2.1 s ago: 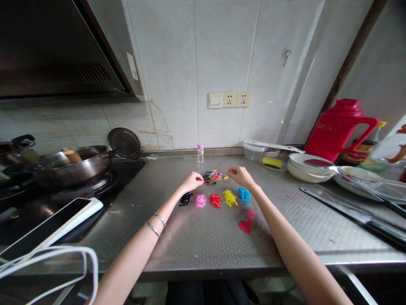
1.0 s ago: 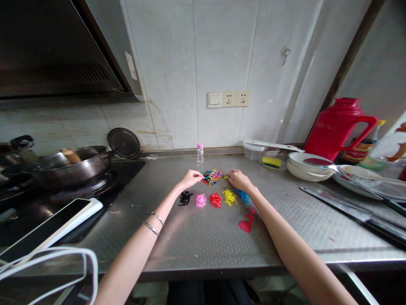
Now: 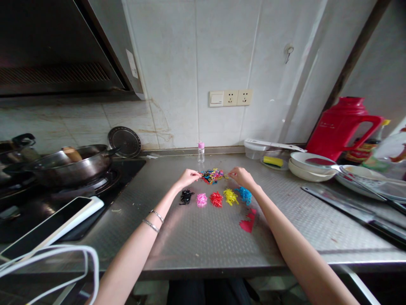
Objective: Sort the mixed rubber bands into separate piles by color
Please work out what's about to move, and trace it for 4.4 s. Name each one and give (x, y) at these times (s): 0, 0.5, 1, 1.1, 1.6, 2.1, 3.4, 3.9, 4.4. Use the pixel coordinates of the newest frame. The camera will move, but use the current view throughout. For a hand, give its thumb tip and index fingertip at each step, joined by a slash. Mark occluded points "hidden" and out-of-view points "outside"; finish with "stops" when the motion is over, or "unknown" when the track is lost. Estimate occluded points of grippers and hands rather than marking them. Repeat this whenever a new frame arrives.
yellow rubber band: hidden hidden hidden (227, 177) (227, 177) (227, 176) (223, 187) hidden hidden
left hand: (201, 177)/(202, 178) (200, 178)/(201, 179) (200, 179)/(202, 179) (203, 179)/(204, 180) (222, 176)/(224, 176) (225, 176)/(225, 177) (222, 187)/(223, 186) (189, 172)/(191, 173) (186, 174)/(187, 175)
right hand: (231, 175)/(229, 176) (231, 185)/(229, 185) (232, 176)/(234, 180) (236, 172)/(238, 177) (242, 173)/(243, 180) (243, 173)/(242, 179) (243, 174)/(242, 178) (242, 174)/(242, 178) (231, 172)/(228, 170)

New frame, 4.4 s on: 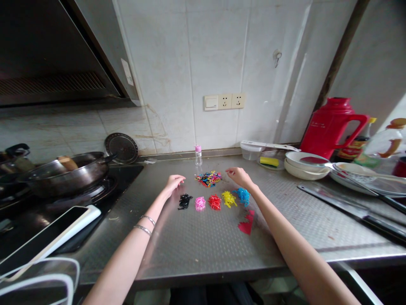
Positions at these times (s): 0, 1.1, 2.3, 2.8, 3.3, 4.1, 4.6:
black rubber band: hidden (218, 170) (183, 195) hidden hidden hidden hidden
pink rubber band: hidden hidden hidden hidden hidden (196, 181) (199, 194)
left hand: (184, 178)/(185, 179) (185, 180)/(187, 182) (185, 181)/(186, 184) (185, 181)/(187, 183) (192, 183)/(192, 183) (196, 181)/(196, 182) (199, 194)/(199, 195)
right hand: (229, 174)/(226, 172) (222, 170)/(220, 170) (187, 194)/(183, 196) (212, 172)/(211, 173) (240, 173)/(240, 174) (243, 173)/(242, 177) (242, 174)/(242, 177)

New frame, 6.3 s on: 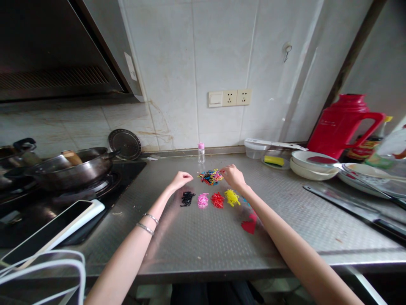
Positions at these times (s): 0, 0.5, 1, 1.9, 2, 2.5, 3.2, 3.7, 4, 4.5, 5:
black rubber band: hidden hidden hidden (203, 181) (203, 181) (200, 180) (187, 189) hidden hidden hidden hidden
black rubber band: hidden hidden hidden hidden hidden hidden hidden hidden (224, 176) (226, 173) (195, 183)
left hand: (193, 179)/(194, 180) (191, 177)/(193, 178) (192, 178)/(193, 179) (204, 182)/(202, 181) (204, 181)/(202, 181) (200, 179)/(201, 181) (186, 189)/(187, 189) (186, 177)/(186, 179) stops
right hand: (222, 173)/(220, 173) (191, 197)/(190, 198) (213, 175)/(212, 176) (251, 174)/(249, 173) (251, 174)/(249, 173) (251, 173)/(248, 173) (249, 173)/(247, 173) (228, 179)/(228, 177) (226, 176)/(227, 177) (230, 174)/(229, 175) (200, 185)/(199, 186)

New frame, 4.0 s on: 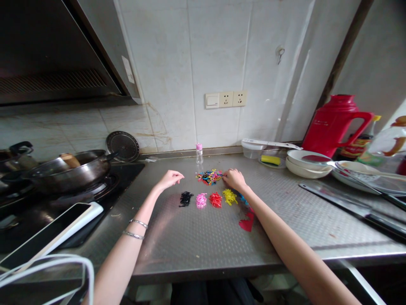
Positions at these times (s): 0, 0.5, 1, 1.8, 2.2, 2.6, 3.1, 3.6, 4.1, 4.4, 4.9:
black rubber band: (222, 176) (224, 173) (193, 183) hidden hidden hidden hidden hidden hidden hidden hidden
left hand: (183, 177)/(184, 179) (184, 177)/(184, 180) (184, 177)/(185, 180) (187, 180)/(187, 183) (189, 183)/(190, 184) (196, 180)/(195, 180) (201, 179)/(200, 179) (200, 180)/(199, 181) (199, 193)/(201, 189) (190, 180)/(190, 177) (187, 177)/(186, 176)
right hand: (224, 176)/(224, 177) (227, 174)/(227, 175) (198, 185)/(198, 186) (232, 167)/(232, 169) (245, 169)/(243, 174) (244, 169)/(242, 174) (244, 170)/(242, 174) (243, 170)/(242, 174) (243, 171)/(241, 175) (238, 172)/(237, 172) (222, 179)/(220, 179)

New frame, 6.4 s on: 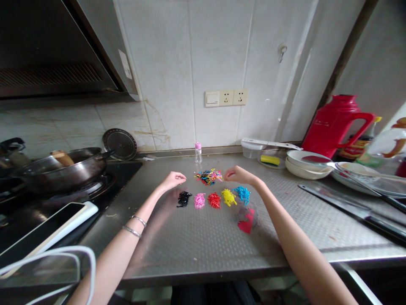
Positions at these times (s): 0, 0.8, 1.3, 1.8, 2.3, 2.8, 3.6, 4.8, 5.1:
red rubber band: hidden hidden hidden (197, 179) (213, 194) hidden hidden hidden hidden
left hand: (187, 180)/(186, 180) (187, 182)/(188, 182) (197, 180)/(195, 180) (197, 180)/(197, 181) (213, 194)/(213, 195) (203, 185)/(203, 185) (191, 181)/(192, 182) (193, 183)/(194, 184) (199, 183)/(199, 182)
right hand: (227, 179)/(225, 181) (236, 176)/(234, 178) (242, 173)/(240, 175) (242, 174)/(240, 175) (243, 174)/(240, 175) (240, 174)/(238, 174) (223, 180)/(221, 178) (227, 173)/(223, 170) (235, 173)/(231, 171)

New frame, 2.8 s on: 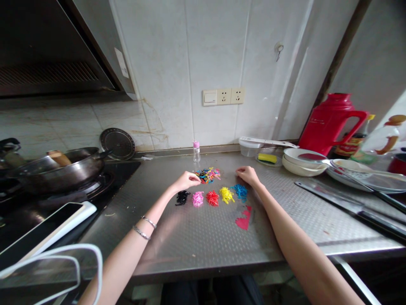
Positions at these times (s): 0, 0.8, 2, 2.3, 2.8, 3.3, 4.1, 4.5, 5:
left hand: (201, 184)/(202, 183) (190, 180)/(190, 180) (192, 182)/(192, 182) (198, 182)/(198, 181) (200, 181)/(200, 182) (200, 179)/(200, 181) (200, 175)/(201, 176) (188, 170)/(187, 171) (188, 171)/(188, 172)
right hand: (238, 172)/(236, 173) (221, 178)/(219, 176) (225, 171)/(221, 169) (233, 171)/(229, 169) (232, 173)/(227, 170) (232, 173)/(227, 171) (229, 174)/(225, 173) (210, 179)/(204, 179) (205, 182)/(199, 180)

